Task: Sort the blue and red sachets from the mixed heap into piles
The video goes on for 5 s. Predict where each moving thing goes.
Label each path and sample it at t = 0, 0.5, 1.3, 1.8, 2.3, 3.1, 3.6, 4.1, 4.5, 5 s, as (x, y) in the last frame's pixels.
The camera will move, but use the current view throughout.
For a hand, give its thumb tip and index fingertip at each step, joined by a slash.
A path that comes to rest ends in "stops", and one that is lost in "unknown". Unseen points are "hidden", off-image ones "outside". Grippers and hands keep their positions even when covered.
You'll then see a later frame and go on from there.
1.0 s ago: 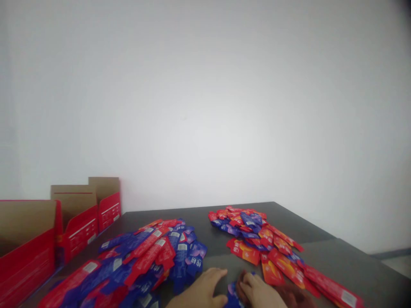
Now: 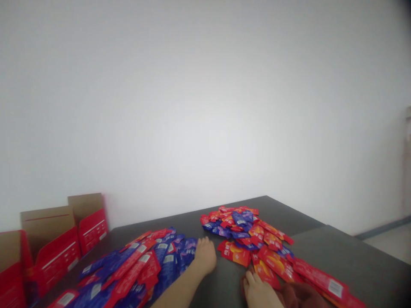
brown cloth: (299, 297) (301, 295) outside outside outside (313, 306) (301, 302) (301, 298) (301, 295) (289, 299)
blue sachet: (205, 258) (194, 248) stops
red sachet: (265, 272) (240, 287) outside outside (238, 307) (237, 303) (236, 307) (238, 295) (234, 298) (223, 302)
left hand: (214, 253)/(214, 243) outside/(229, 278) outside outside outside outside outside outside/(234, 297) (214, 288)/(223, 280) outside
right hand: (254, 288)/(242, 282) (254, 279)/(240, 269) (269, 307)/(252, 305) outside/(247, 300) outside (269, 300)/(251, 289) (257, 301)/(240, 291) unknown

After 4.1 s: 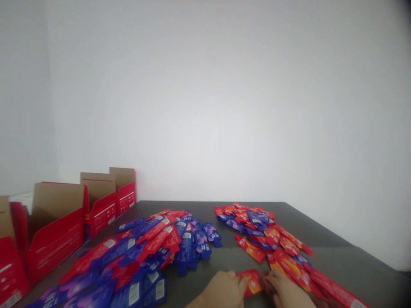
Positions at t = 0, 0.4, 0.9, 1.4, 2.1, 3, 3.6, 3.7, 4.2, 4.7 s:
brown cloth: (316, 305) (316, 302) (302, 301) outside outside outside (309, 307) (309, 305) outside outside
red sachet: (250, 282) (245, 283) (235, 283) (244, 282) (241, 276) (209, 240) (207, 240) (210, 244) stops
red sachet: hidden hidden hidden hidden hidden (280, 272) (236, 258) (239, 261) (247, 267) (253, 305)
red sachet: (250, 248) (250, 248) (250, 248) (250, 248) (250, 248) (250, 248) (233, 238) (230, 236) stops
red sachet with barcode: (344, 297) (344, 297) (344, 297) (344, 297) (344, 297) (316, 282) (291, 269) (283, 265) (260, 253) (260, 253)
left hand: (242, 305)/(244, 283) (226, 270)/(235, 266) (219, 297)/(224, 296) unknown

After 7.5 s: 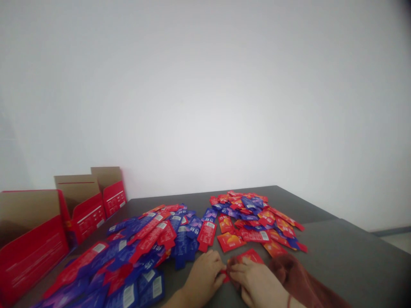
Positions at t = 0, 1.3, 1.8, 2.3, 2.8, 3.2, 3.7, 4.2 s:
brown cloth: (295, 279) (303, 277) (314, 282) (318, 282) (309, 277) (309, 276) (307, 276) (305, 275)
red sachet: (241, 264) (241, 268) (243, 268) (243, 268) (245, 269) (245, 267) (189, 226) (180, 222)
left hand: (223, 278)/(225, 277) (224, 273)/(223, 279) (224, 273)/(223, 278) (223, 272)/(224, 278) (243, 285)/(242, 261) (234, 290)/(236, 265) (200, 232)/(201, 228) (211, 237)/(212, 229)
right hand: (243, 288)/(229, 283) (257, 268)/(247, 266) (260, 270)/(250, 271) (263, 270)/(254, 271) (257, 266)/(246, 264) (259, 262)/(249, 262) (256, 262)/(247, 264) (255, 263)/(245, 264)

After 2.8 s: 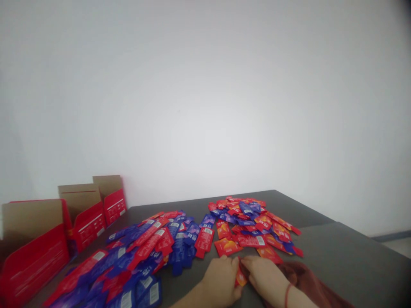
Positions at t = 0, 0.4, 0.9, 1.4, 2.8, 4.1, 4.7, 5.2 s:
brown cloth: (304, 281) (305, 281) (303, 281) (301, 280) (297, 271) (300, 276) (308, 277) (300, 281)
red sachet: (241, 274) (240, 271) (186, 231) (181, 228) stops
red sachet: (229, 246) (229, 246) (229, 246) (229, 246) (250, 276) (242, 270) (245, 270) (244, 267)
left hand: (240, 291)/(239, 267) (231, 296)/(233, 270) (197, 238)/(198, 234) (209, 243)/(210, 235) (251, 306)/(240, 267) (236, 282)/(234, 266) (237, 279)/(234, 267) (237, 277)/(234, 265)
right hand: (254, 271)/(243, 269) (256, 267)/(246, 268) (253, 267)/(244, 269) (252, 268)/(243, 270) (260, 288)/(248, 300) (261, 278)/(244, 265) (271, 283)/(251, 265) (257, 297)/(233, 281)

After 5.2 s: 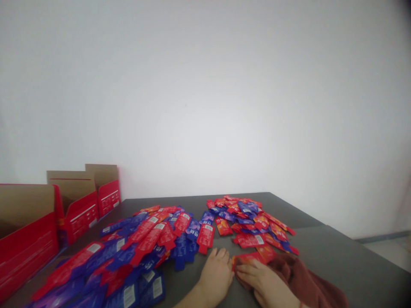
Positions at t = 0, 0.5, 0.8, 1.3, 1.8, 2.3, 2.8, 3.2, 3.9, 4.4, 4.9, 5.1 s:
brown cloth: (301, 278) (302, 279) (317, 281) (296, 270) (305, 272) (303, 272) (300, 269) (306, 274) (305, 276) (307, 276) (301, 272) (308, 274)
red sachet: (247, 264) (246, 265) (248, 267) (242, 282) (185, 225) (174, 223) stops
red sachet: (223, 227) (223, 227) (223, 227) (223, 227) (223, 227) (224, 227) (219, 234) (235, 265) (239, 269) (243, 269) stops
left hand: (237, 274)/(234, 262) (235, 273)/(234, 263) (235, 274)/(234, 263) (240, 285)/(239, 259) (195, 233)/(203, 222) (216, 230)/(215, 223) (242, 250)/(228, 236) (220, 268)/(229, 243) (228, 280)/(230, 273) stops
right hand: (258, 292)/(234, 277) (257, 283)/(236, 266) (272, 280)/(253, 261) (257, 284)/(241, 285) (264, 272)/(254, 272) (260, 272)/(245, 266) (260, 269)/(244, 263) (259, 268)/(242, 255) (249, 266)/(238, 264) (258, 268)/(247, 261) (262, 284)/(245, 275) (257, 267)/(246, 261)

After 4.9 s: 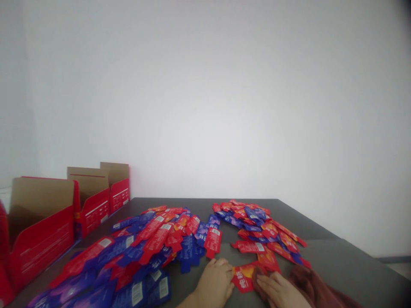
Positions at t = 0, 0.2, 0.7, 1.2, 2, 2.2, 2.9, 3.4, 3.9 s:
brown cloth: (313, 286) (320, 289) (318, 287) (312, 288) (325, 295) (307, 291) (323, 293) (325, 288) (325, 292)
red sachet: (248, 276) (249, 276) (249, 276) (247, 275) (248, 275) (238, 277) (247, 278) (251, 283) (254, 276)
left hand: (236, 287)/(237, 279) (235, 286)/(237, 278) (235, 285)/(237, 278) (238, 293)/(237, 277) (235, 290)/(236, 275) (237, 294)/(234, 271) (228, 284)/(234, 274) (235, 272)/(240, 269) (239, 278)/(240, 274)
right hand: (269, 295)/(251, 283) (264, 276)/(252, 269) (270, 289)/(253, 275) (265, 296)/(248, 282) (265, 278)/(253, 268) (251, 285)/(237, 277) (268, 265)/(258, 266) (272, 259)/(263, 253) (268, 263)/(258, 254)

